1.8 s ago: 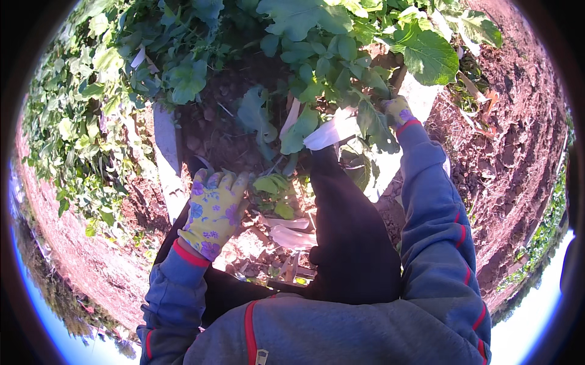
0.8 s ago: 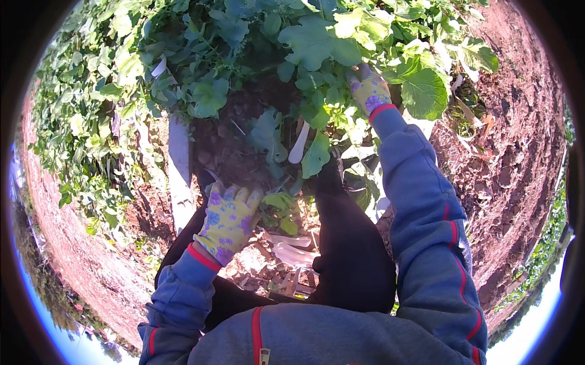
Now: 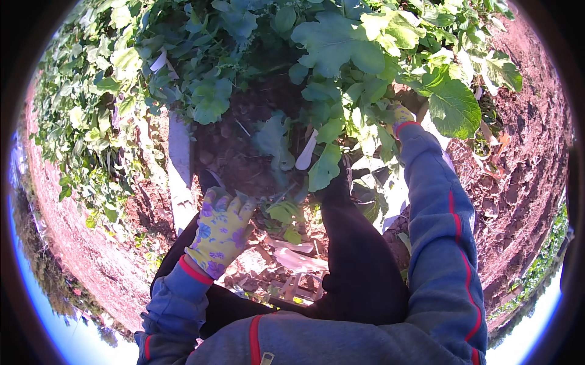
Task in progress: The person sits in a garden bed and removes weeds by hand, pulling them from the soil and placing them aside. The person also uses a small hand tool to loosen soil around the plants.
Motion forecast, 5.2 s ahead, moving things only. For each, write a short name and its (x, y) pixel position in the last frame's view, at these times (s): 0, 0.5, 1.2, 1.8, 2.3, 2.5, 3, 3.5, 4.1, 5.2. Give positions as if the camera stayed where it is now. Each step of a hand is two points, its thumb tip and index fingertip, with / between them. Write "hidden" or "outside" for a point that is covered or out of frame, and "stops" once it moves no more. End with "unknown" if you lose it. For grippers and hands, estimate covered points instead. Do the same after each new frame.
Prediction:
bunch of leafy green weeds: hidden hidden hidden (376, 118) (395, 140) (221, 173) (208, 172) (203, 181) (237, 193) (206, 185)
left hand: (248, 226)/(251, 200) (248, 226)/(250, 201) (249, 228)/(251, 201) (252, 228)/(255, 203) (272, 228)/(266, 188) (244, 193)/(257, 172) (206, 184)/(222, 183) (229, 201)/(236, 193) (232, 212)/(233, 189) (180, 202)/(196, 174)
right hand: (380, 117)/(379, 103) (356, 101)/(356, 89) (341, 88)/(343, 78) (371, 105)/(373, 97) (375, 170)/(378, 150) (261, 206)/(254, 185) (340, 105)/(330, 81) (311, 88)/(316, 77) (320, 121)/(327, 105) (292, 109)/(288, 102)

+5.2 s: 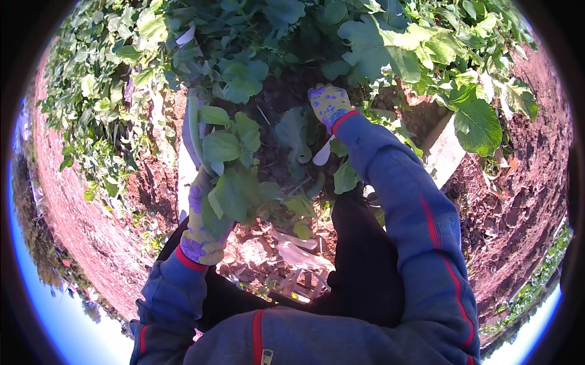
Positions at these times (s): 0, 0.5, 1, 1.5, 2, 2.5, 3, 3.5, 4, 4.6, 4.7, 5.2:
bunch of leafy green weeds: (230, 164) (222, 164) (226, 163) (223, 161) (198, 180) (189, 174) (201, 177) (206, 178) (213, 181) (212, 183) (214, 183) (218, 185)
left hand: (199, 179)/(219, 152) (204, 173)/(219, 151) (201, 177)/(223, 151) (198, 172)/(217, 148) (196, 190)/(196, 159) (172, 196)/(178, 168) (186, 199)/(196, 171) (189, 201)/(201, 174) (197, 201)/(217, 182) (193, 202)/(214, 184) (191, 197)/(212, 181) (196, 205)/(219, 188)
right hand: (321, 102)/(318, 95) (343, 90)/(348, 85) (346, 94)/(348, 92) (267, 97)/(272, 89) (214, 187)/(203, 172) (388, 118)/(390, 113) (390, 111)/(391, 98) (381, 116)/(376, 107) (372, 105)/(372, 99) (370, 116)/(371, 116) (368, 120)/(370, 120) (376, 109)/(380, 107)

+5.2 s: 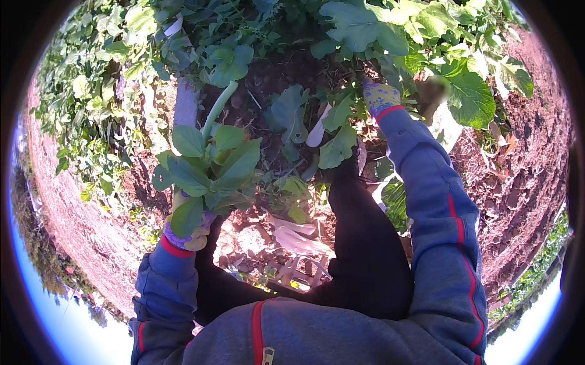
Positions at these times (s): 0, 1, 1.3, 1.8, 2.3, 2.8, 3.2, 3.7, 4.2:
bunch of leafy green weeds: (207, 166) (213, 172) (211, 169) (208, 165) (180, 159) (155, 144) (200, 146) (466, 229) (437, 243)
left hand: (185, 187)/(207, 169) (193, 186)/(210, 167) (191, 182)/(212, 162) (186, 190)/(203, 163) (218, 161)/(216, 115) (164, 144)/(184, 114) (206, 153)/(232, 128) (316, 172)/(304, 99) (222, 147)/(203, 103)
right hand: (367, 89)/(371, 88) (356, 94)/(355, 92) (365, 88)/(365, 83) (392, 68)/(394, 64) (178, 132)/(222, 69) (136, 162)/(138, 102) (193, 195)/(246, 68) (455, 215)/(488, 204) (444, 241)/(455, 230)

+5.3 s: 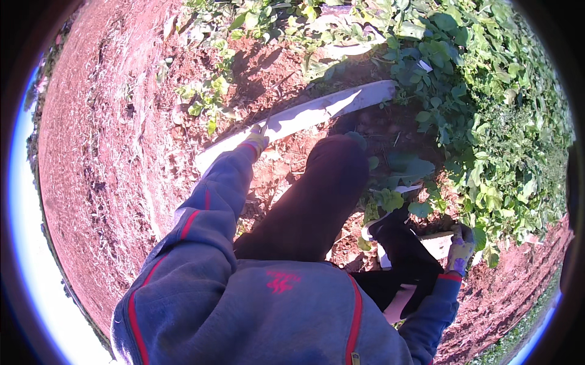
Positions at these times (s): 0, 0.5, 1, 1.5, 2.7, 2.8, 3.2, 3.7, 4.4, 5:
small metal hand hoe: (265, 123) (277, 103) (287, 90) (317, 67) (293, 90) (278, 97) (309, 85) (348, 70) (328, 85) (311, 91)
left hand: (268, 137)/(257, 127) (272, 130)/(267, 129) (285, 106)/(285, 112) (316, 80)/(316, 89) (279, 105)/(277, 107) (267, 114)/(264, 115) (287, 109)/(283, 101) (331, 88)/(328, 79) (308, 97)/(307, 91) (293, 103)/(292, 99)
right hand: (457, 225)/(456, 224) (457, 225)/(455, 223) (450, 225)/(448, 222) (427, 219)/(427, 217) (423, 215)/(423, 213) (422, 216)/(423, 214) (422, 212)/(423, 210) stops

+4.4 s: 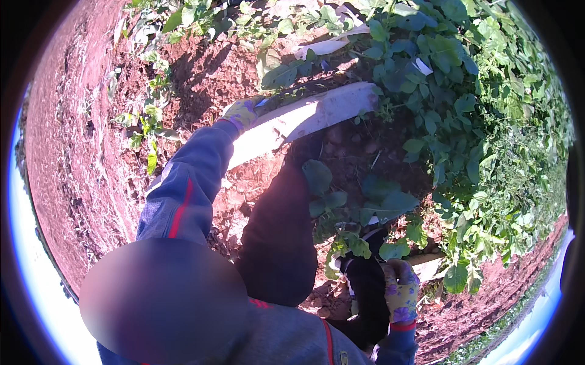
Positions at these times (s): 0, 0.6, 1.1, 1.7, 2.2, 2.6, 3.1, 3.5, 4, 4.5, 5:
small metal hand hoe: (288, 91) (265, 102) (250, 113) (224, 117) (303, 79) (261, 105) (244, 121) (268, 105) (234, 120) (300, 85) (269, 101)
left hand: (262, 110)/(262, 100) (242, 121)/(242, 113) (234, 127)/(234, 123) (202, 142)/(203, 138) (284, 104)/(279, 98) (239, 121)/(238, 116) (226, 141)/(225, 135) (245, 129)/(242, 121) (217, 143)/(216, 140) (274, 107)/(270, 107) (251, 122)/(249, 130)

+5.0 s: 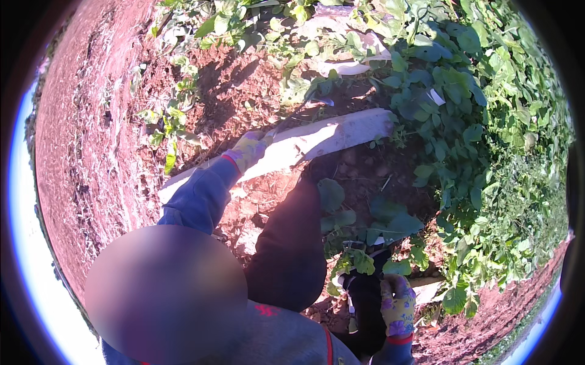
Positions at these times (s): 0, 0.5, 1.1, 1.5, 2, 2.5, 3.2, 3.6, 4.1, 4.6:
small metal hand hoe: (292, 119) (305, 82) (285, 117) (298, 92) (276, 117) (312, 96) (296, 82) (270, 120) (298, 111) (239, 133)
left hand: (273, 137)/(270, 144) (300, 99)/(298, 97) (265, 134)/(264, 125) (282, 116)/(285, 102) (259, 143)/(260, 127) (306, 122)/(307, 107) (279, 106)/(283, 92) (249, 146)/(251, 133) (276, 129)/(276, 125) (224, 153)/(222, 145)

